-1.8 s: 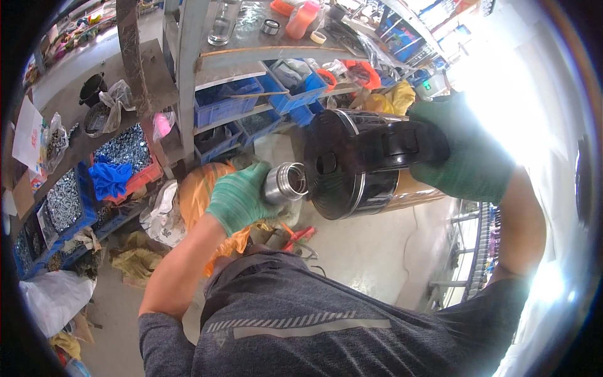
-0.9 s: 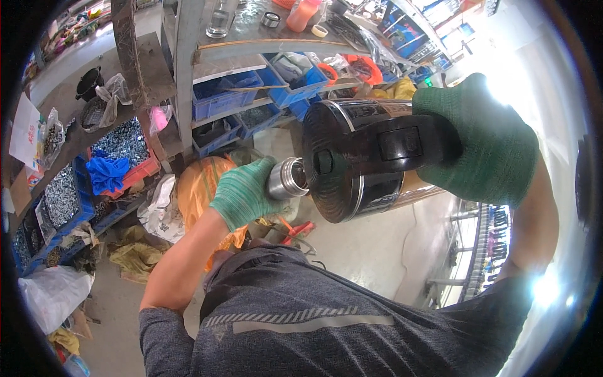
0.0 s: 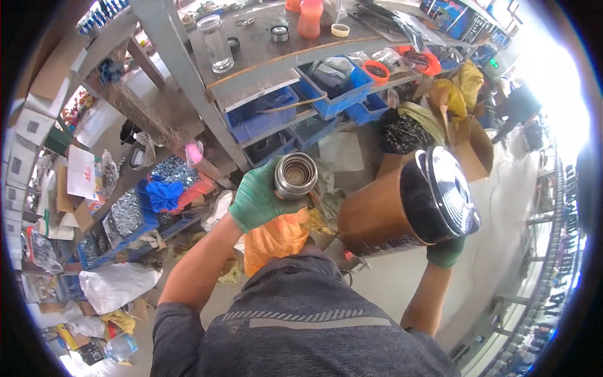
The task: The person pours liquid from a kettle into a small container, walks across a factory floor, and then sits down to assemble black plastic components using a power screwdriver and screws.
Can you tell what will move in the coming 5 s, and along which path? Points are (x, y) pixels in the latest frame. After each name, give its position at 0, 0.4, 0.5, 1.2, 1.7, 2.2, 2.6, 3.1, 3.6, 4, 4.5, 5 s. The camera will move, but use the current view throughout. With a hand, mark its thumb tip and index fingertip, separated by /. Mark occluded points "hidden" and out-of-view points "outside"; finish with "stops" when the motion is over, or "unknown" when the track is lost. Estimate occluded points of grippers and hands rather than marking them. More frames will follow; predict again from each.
brown electric kettle with black lid: (407, 205) (420, 204) (423, 200) (407, 201) (327, 212) (186, 346) (154, 370) outside (105, 376) (96, 376) outside (109, 374)
stainless steel flask: (294, 178) (285, 76) (275, 41) (253, 26) hidden hidden hidden hidden hidden hidden hidden hidden
left hand: (308, 203)/(300, 160) (308, 94)/(291, 65) (295, 50)/(276, 32) (266, 25)/(243, 20) (267, 224)/(262, 222) outside outside outside outside outside unknown
right hand: (464, 215)/(456, 196) (454, 225)/(456, 211) (455, 227)/(461, 212) (439, 218)/(443, 204) (366, 225)/(362, 198) (202, 352)/(198, 343) outside outside outside outside outside outside

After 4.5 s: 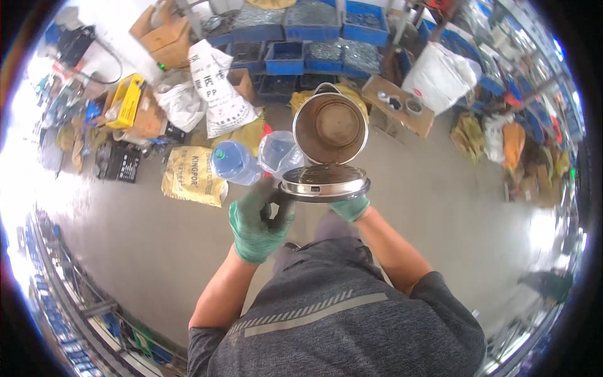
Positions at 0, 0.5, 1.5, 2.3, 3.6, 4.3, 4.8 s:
brown electric kettle with black lid: (330, 134) (356, 148) (352, 189) (347, 176) (342, 176) (342, 174) (341, 170)
left hand: (291, 198)/(279, 189) (323, 197)/(323, 183) (337, 209)/(343, 198) (337, 199)/(341, 188) (338, 205)/(343, 201) (337, 196)/(339, 192) (311, 200)/(310, 198)
right hand: (314, 186)/(311, 169) (350, 183)/(338, 173) (357, 211)/(352, 205) (341, 217)/(349, 210) (355, 210)/(354, 207) (351, 206)/(357, 200) (325, 201)/(323, 195)

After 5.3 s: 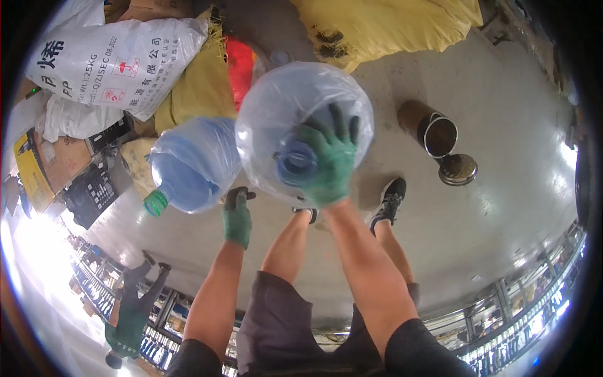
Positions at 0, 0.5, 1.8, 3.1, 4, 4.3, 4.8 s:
large water jug in a clear plastic bag: (303, 130) (370, 146) (353, 150) (354, 174) (371, 172) stops
left hand: (242, 194)/(249, 192) (278, 125)/(287, 128) (264, 128)/(273, 129) (255, 198)/(250, 203) (270, 215)/(265, 218) (273, 215)/(268, 218) (274, 217)/(269, 219)
right hand: (287, 156)/(299, 129) (399, 182)/(416, 155) (411, 163)/(424, 138) (403, 149)/(398, 143) (421, 148)/(416, 145) (421, 147)/(413, 142) (419, 148)/(411, 142)

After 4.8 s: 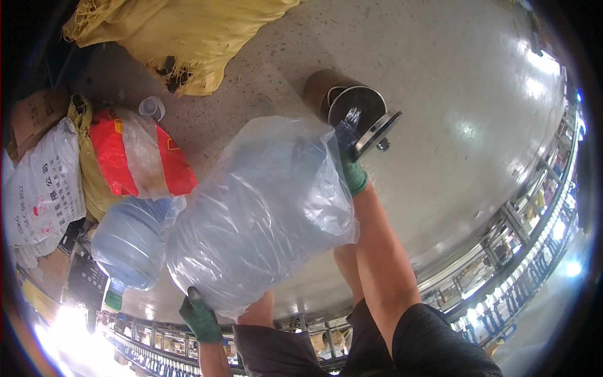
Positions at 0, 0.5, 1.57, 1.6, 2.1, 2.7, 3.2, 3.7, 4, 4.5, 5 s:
brown electric kettle with black lid: (347, 103) (347, 103) (347, 103) (347, 103) (347, 103) (347, 103) (344, 104) (351, 101) (357, 105) (399, 209) (153, 347)
large water jug in a clear plastic bag: (262, 212) (260, 209) (257, 202) (256, 201) (254, 179) (204, 190) stops
left hand: (190, 290)/(199, 282) (191, 283)/(199, 275) (188, 269)/(197, 263) (187, 267)/(197, 263) (178, 223)/(187, 216) (187, 213)/(190, 209) (216, 293)/(219, 294) (209, 295)/(219, 304) (213, 308)/(224, 318) outside (360, 353)/(371, 348)
right hand: (325, 145)/(312, 141) (325, 144)/(314, 141) (329, 147)/(315, 140) (329, 147)/(315, 140) (320, 165)/(313, 138) (176, 254)/(177, 235) (374, 142)/(362, 111) (371, 150)/(376, 132) (364, 154)/(362, 146) (431, 292)/(432, 287) outside

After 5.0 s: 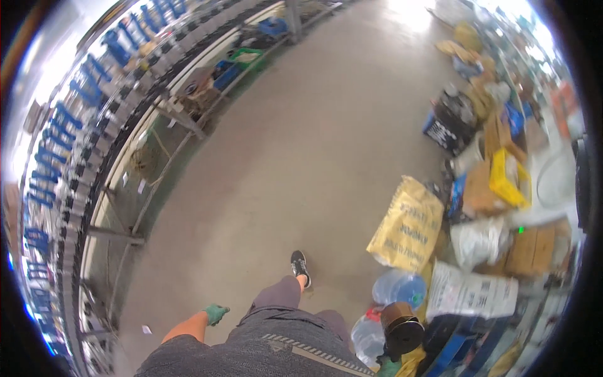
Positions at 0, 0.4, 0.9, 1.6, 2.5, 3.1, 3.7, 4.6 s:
brown electric kettle with black lid: (401, 328) (384, 194) (268, 91) (204, 76) (190, 89) (192, 80) (194, 81) hidden
left hand: (230, 311)/(225, 317) (223, 255)/(224, 266) (245, 237)/(249, 243) (281, 189)/(289, 184) (298, 144)/(303, 137) (285, 139)/(289, 133) (287, 146)/(290, 141) (209, 275)/(210, 269)
right hand: (384, 358)/(385, 355) (385, 224)/(385, 213) (278, 91)/(276, 90) (208, 74)/(209, 75) (190, 79)/(190, 82) (195, 67)/(194, 70) (241, 71)/(243, 71) (156, 184)/(157, 184)

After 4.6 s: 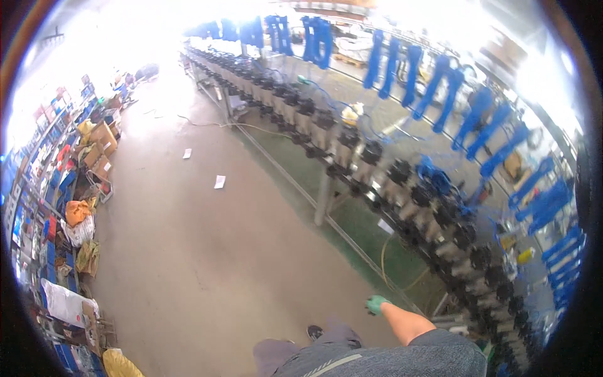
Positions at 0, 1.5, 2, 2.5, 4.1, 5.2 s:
left hand: (229, 370)/(234, 375) (131, 179)/(131, 178) (130, 145)/(130, 145) (135, 130)/(135, 131) (144, 85)/(143, 85) (150, 72)/(150, 73)
right hand: (367, 309)/(368, 305) (196, 136)/(197, 140) (193, 131)/(195, 132) (180, 99)/(180, 101) (175, 80)/(176, 82) (175, 62)/(176, 63)

